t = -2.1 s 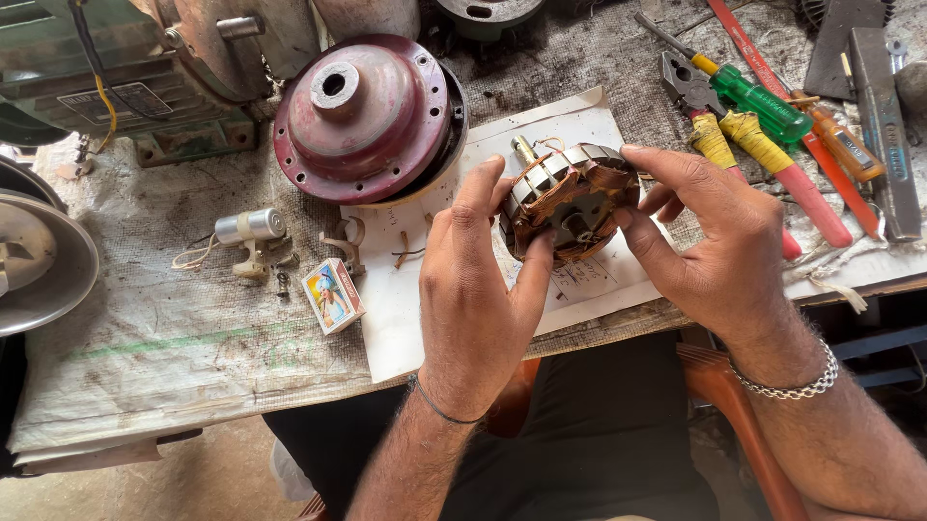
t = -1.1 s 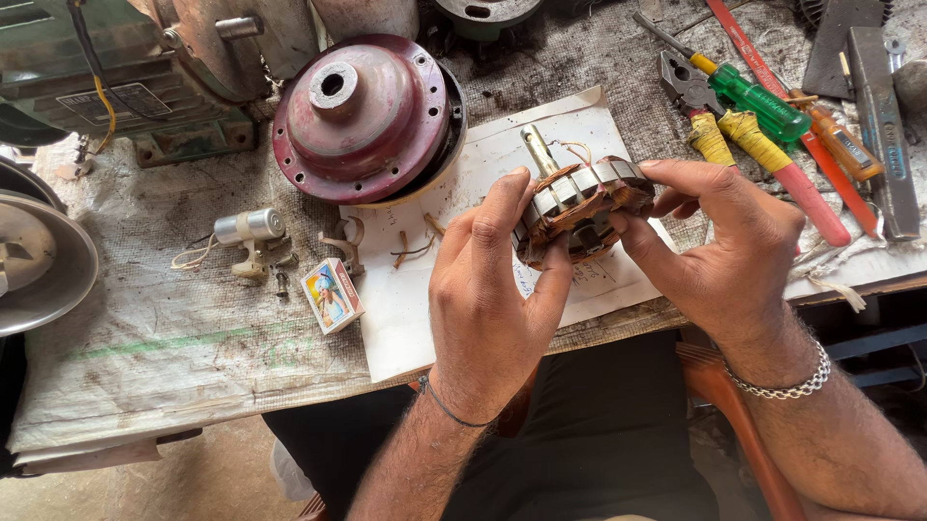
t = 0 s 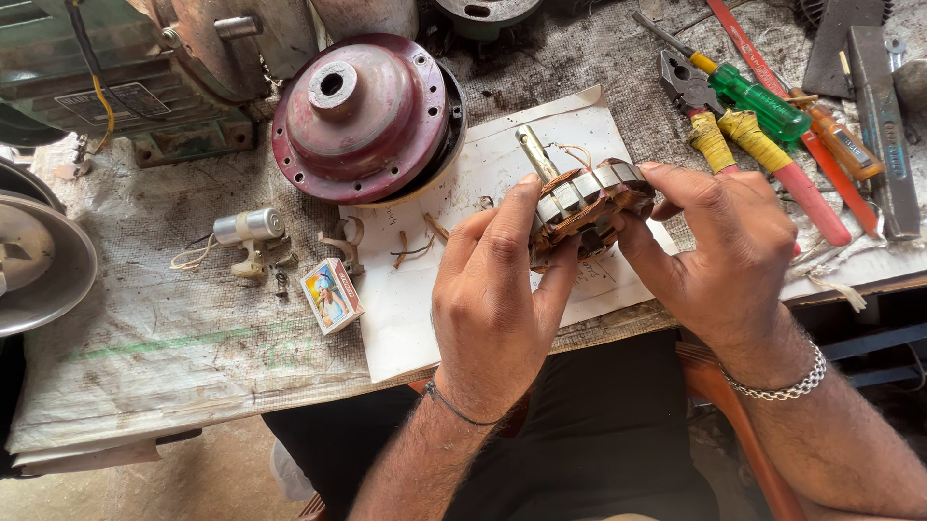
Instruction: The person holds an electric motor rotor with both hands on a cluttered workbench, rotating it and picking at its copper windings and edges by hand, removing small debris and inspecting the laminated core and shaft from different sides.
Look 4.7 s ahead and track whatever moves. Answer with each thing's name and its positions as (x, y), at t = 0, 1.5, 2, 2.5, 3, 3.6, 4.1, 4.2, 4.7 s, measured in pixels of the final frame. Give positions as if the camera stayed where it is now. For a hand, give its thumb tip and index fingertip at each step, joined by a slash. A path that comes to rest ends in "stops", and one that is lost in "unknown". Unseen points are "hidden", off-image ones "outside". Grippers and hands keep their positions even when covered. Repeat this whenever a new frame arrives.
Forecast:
left hand: (568, 249)/(529, 179) (564, 253)/(540, 183) (554, 252)/(544, 182) (543, 251)/(525, 178) (582, 253)/(529, 182) (580, 258)/(558, 204) (583, 258)/(563, 205) (583, 263)/(561, 206) (576, 262)/(561, 206)
right hand: (617, 210)/(649, 171) (621, 210)/(652, 179) (619, 211)/(652, 179) (619, 213)/(655, 186) (610, 220)/(649, 175) (598, 232)/(663, 183) (600, 240)/(663, 192) stops

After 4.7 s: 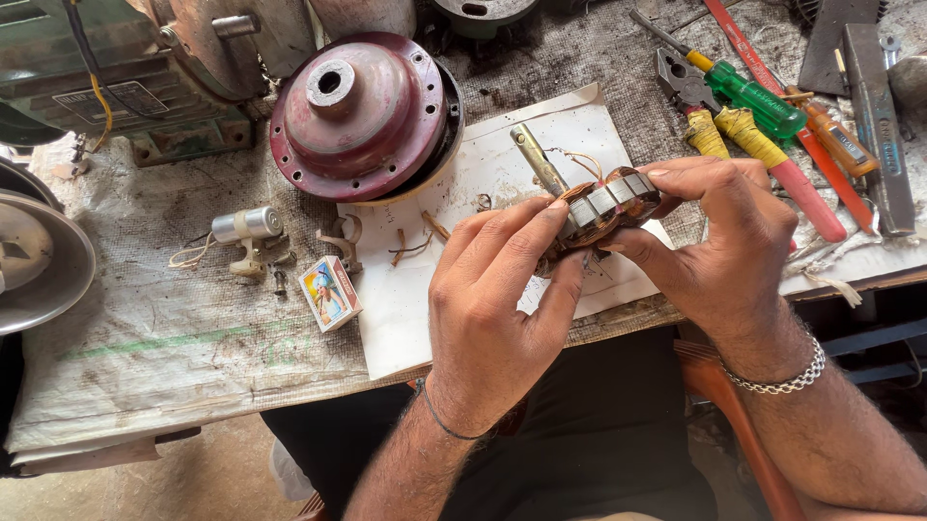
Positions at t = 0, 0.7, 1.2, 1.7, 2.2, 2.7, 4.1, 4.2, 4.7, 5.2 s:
motor rotor with copper windings and steel shaft: (597, 214) (596, 220) (593, 220) (591, 218) (590, 219) (592, 219) (581, 224) (574, 230) (570, 234) (576, 229)
left hand: (574, 259)/(559, 203) (577, 261)/(560, 216) (573, 264)/(557, 215) (575, 262)/(556, 212) (574, 263)/(556, 211) (575, 263)/(558, 213) (556, 272)/(542, 210) (543, 275)/(534, 213) (542, 284)/(535, 220) (556, 291)/(513, 200)
right hand: (601, 242)/(660, 186) (601, 243)/(661, 187) (601, 237)/(662, 186) (596, 237)/(657, 184) (598, 238)/(656, 186) (601, 241)/(659, 190) (596, 244)/(648, 184) (596, 246)/(642, 192) (604, 239)/(636, 212) (610, 225)/(653, 196)

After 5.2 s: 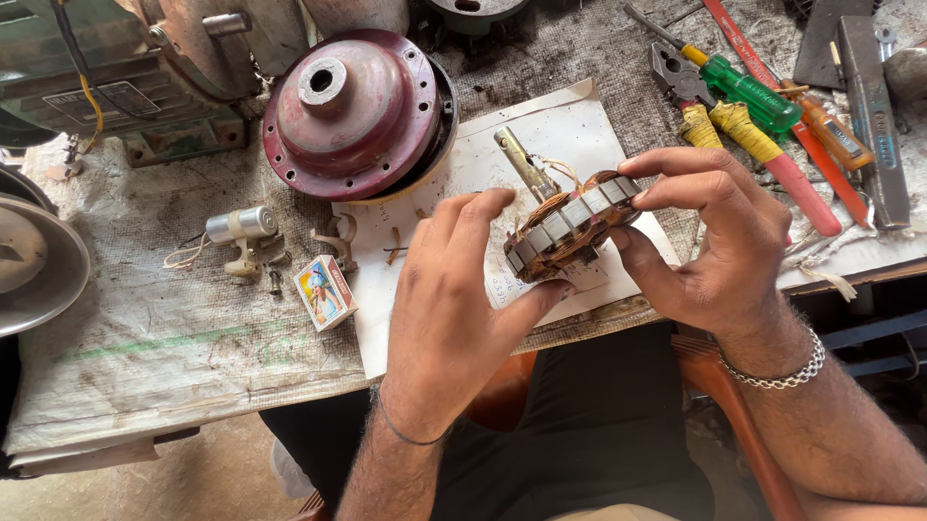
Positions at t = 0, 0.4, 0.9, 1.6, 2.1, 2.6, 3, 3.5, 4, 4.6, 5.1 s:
motor rotor with copper windings and steel shaft: (572, 226) (570, 211) (557, 226) (583, 225) (582, 229) (582, 224) (582, 223) (589, 229) (587, 228) (589, 235) (589, 235)
left hand: (552, 289)/(508, 197) (546, 276)/(509, 225) (526, 272)/(506, 207) (568, 272)/(558, 201) (589, 262)/(571, 200) (572, 268)/(537, 213) (567, 266)/(540, 212) (580, 272)/(557, 215) (576, 284)/(545, 218) (591, 283)/(584, 220) (590, 282)/(593, 204)
right hand: (606, 222)/(648, 193) (597, 212)/(644, 174) (596, 233)/(642, 180) (589, 242)/(633, 186) (600, 244)/(633, 188) (602, 233)/(632, 179) (600, 237)/(633, 180) (607, 251)/(651, 182) (616, 238)/(655, 180) (611, 255)/(646, 191) (610, 256)/(646, 192)

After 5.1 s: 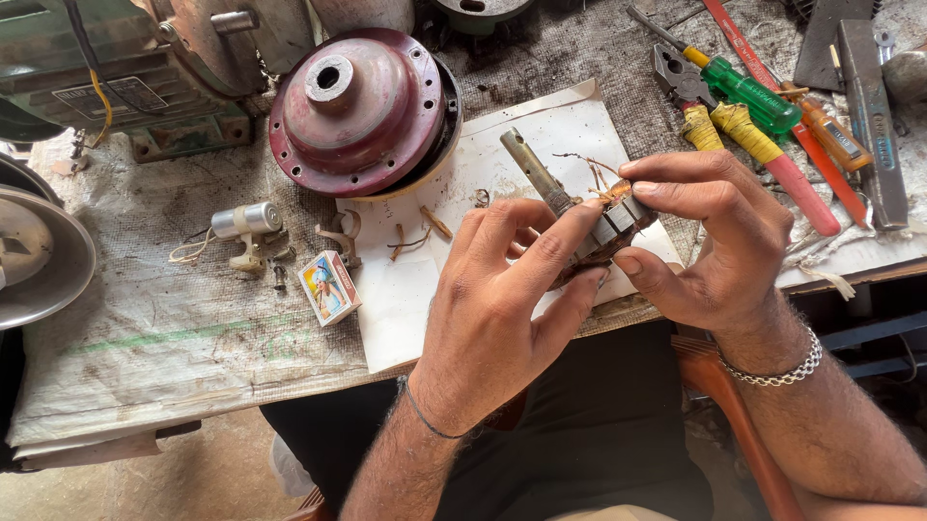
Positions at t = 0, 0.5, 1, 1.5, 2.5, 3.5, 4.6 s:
left hand: (592, 280)/(595, 201) (585, 283)/(591, 203) (564, 292)/(533, 197) (555, 280)/(533, 229) (587, 281)/(560, 216) (589, 272)/(551, 205) (602, 278)/(591, 228)
right hand: (611, 254)/(647, 190) (607, 256)/(642, 192) (605, 252)/(643, 184) (598, 246)/(649, 174) (588, 319)/(590, 224) (640, 228)/(639, 181) (630, 235)/(617, 207)

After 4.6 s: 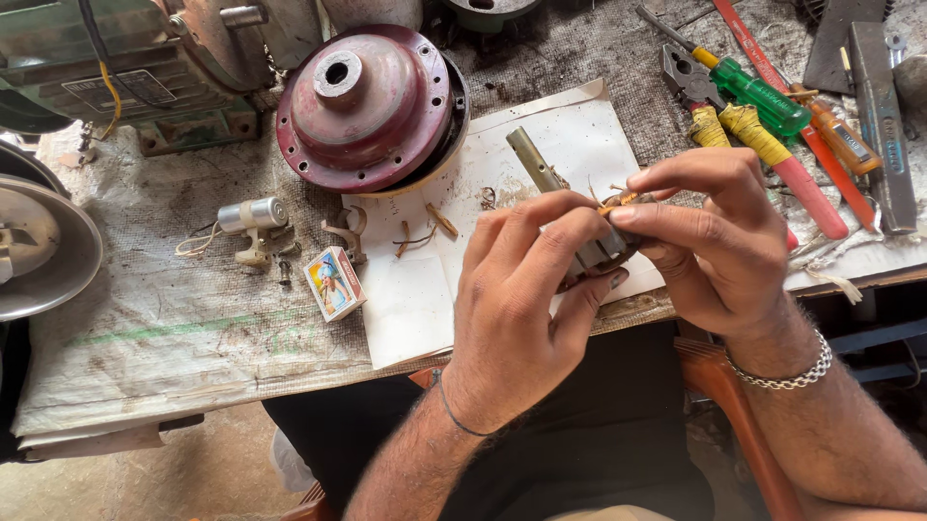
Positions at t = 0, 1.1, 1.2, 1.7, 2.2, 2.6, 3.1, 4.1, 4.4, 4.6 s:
left hand: (607, 279)/(597, 228) (582, 269)/(563, 204) (587, 269)/(567, 205) (583, 260)/(569, 205) (566, 254)/(553, 207) (568, 259)/(565, 205) (575, 257)/(563, 218) (575, 262)/(568, 222) (572, 262)/(567, 221) (565, 256)/(560, 208)
right hand: (635, 236)/(623, 208) (598, 244)/(628, 168) (608, 242)/(630, 169) (616, 240)/(637, 168) (643, 208)/(637, 169) (639, 210)/(640, 173) (642, 211)/(643, 180) (657, 227)/(657, 202) (648, 226)/(654, 201) (648, 222)/(649, 197)

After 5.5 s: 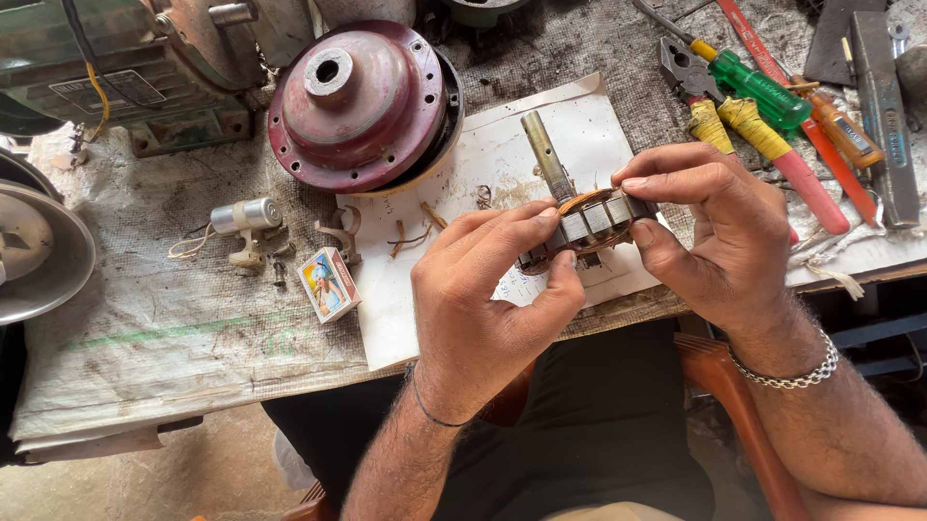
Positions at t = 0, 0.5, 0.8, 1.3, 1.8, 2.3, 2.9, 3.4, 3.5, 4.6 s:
motor rotor with copper windings and steel shaft: (585, 227) (579, 218) (575, 214) (574, 213) (566, 213) (559, 215) (559, 206) (564, 201) (566, 202) (577, 209)
left hand: (561, 258)/(553, 219) (551, 249)/(545, 201) (549, 242)/(546, 187) (543, 240)/(545, 191) (519, 230)/(523, 182) (500, 229)/(510, 176) (503, 219)/(508, 164) (512, 236)/(517, 158) (513, 237)/(518, 159) (537, 253)/(541, 178)
right hand: (636, 224)/(642, 188) (636, 219)/(648, 178) (625, 214)/(642, 196) (627, 213)/(628, 200) (602, 224)/(602, 204) (581, 245)/(611, 169) (581, 237)/(607, 155) (613, 224)/(613, 145) (617, 224)/(614, 147) (635, 202)/(634, 153)

